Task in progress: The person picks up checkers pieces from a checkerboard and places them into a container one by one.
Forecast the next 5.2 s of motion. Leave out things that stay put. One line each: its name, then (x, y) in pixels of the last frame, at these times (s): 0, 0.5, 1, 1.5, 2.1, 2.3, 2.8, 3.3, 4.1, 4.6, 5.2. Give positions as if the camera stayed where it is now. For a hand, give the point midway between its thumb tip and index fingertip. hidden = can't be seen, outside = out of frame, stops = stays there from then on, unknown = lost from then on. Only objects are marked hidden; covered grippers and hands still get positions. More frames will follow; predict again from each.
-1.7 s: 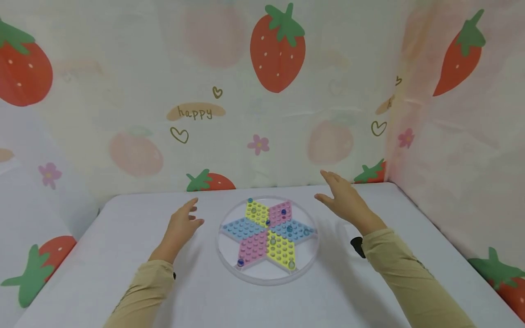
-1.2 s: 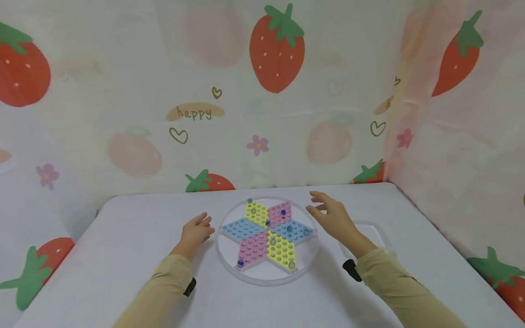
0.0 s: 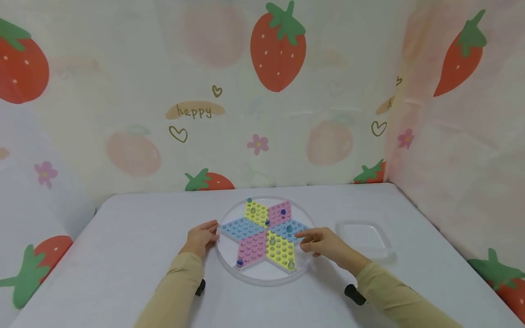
clear glass marble: (291, 264) (291, 264) (291, 264) (291, 264) (291, 264) (291, 264) (293, 257) (297, 249) (305, 245) (311, 236) (324, 233)
right hand: (292, 236) (286, 250) (284, 256) (284, 259) (284, 259) (284, 257) (287, 251) (290, 243) (296, 239) (303, 231) (314, 227)

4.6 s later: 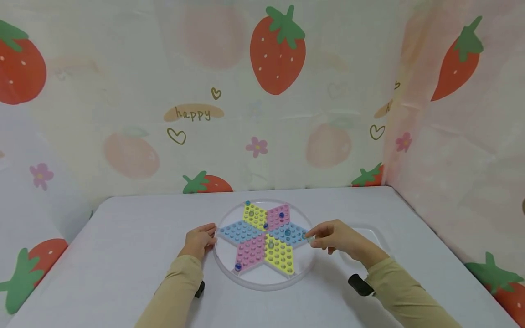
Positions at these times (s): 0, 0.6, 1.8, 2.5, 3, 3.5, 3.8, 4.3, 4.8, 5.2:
clear glass marble: (310, 240) (323, 236) (347, 224) (355, 223) (356, 224) (352, 230) (351, 232) (351, 235) hidden hidden
right hand: (302, 234) (313, 231) (335, 220) (342, 218) (344, 219) (340, 226) (339, 228) (340, 230) (343, 224) (343, 214)

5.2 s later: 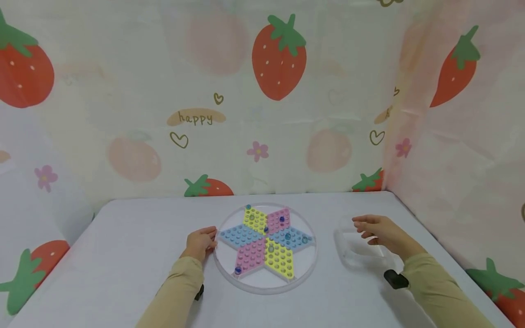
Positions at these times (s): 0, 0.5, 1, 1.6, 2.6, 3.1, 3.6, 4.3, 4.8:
right hand: (343, 218) (337, 210) (323, 208) (305, 211) (300, 230) (298, 234) (299, 234) (299, 235) (302, 232)

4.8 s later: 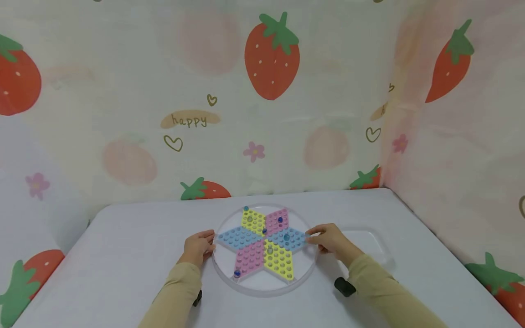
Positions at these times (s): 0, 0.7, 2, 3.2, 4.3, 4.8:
clear glass marble: (308, 237) (319, 232) (349, 225) (354, 227) (347, 236) (346, 237)
right hand: (301, 232) (311, 225) (338, 223) (342, 224) (337, 233) (337, 233)

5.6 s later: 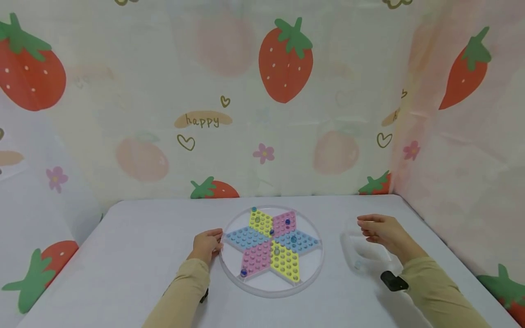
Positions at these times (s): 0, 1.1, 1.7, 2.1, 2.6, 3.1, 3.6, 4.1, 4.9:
right hand: (345, 217) (307, 221) (285, 226) (272, 232) (260, 239) (247, 249) (243, 257) (240, 263) (242, 266)

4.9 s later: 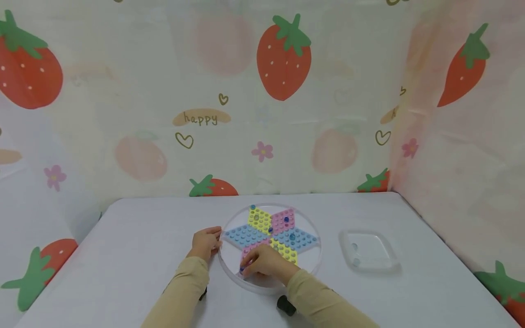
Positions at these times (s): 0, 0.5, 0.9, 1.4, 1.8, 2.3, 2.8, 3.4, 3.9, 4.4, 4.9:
blue glass marble: (242, 270) (245, 263) (252, 255) (261, 246) (269, 241) (279, 238) (291, 235) (305, 231) (313, 230) (324, 229) (334, 228)
right hand: (241, 263) (243, 257) (250, 250) (258, 241) (265, 236) (274, 234) (285, 230) (298, 226) (305, 226) (315, 225) (323, 224)

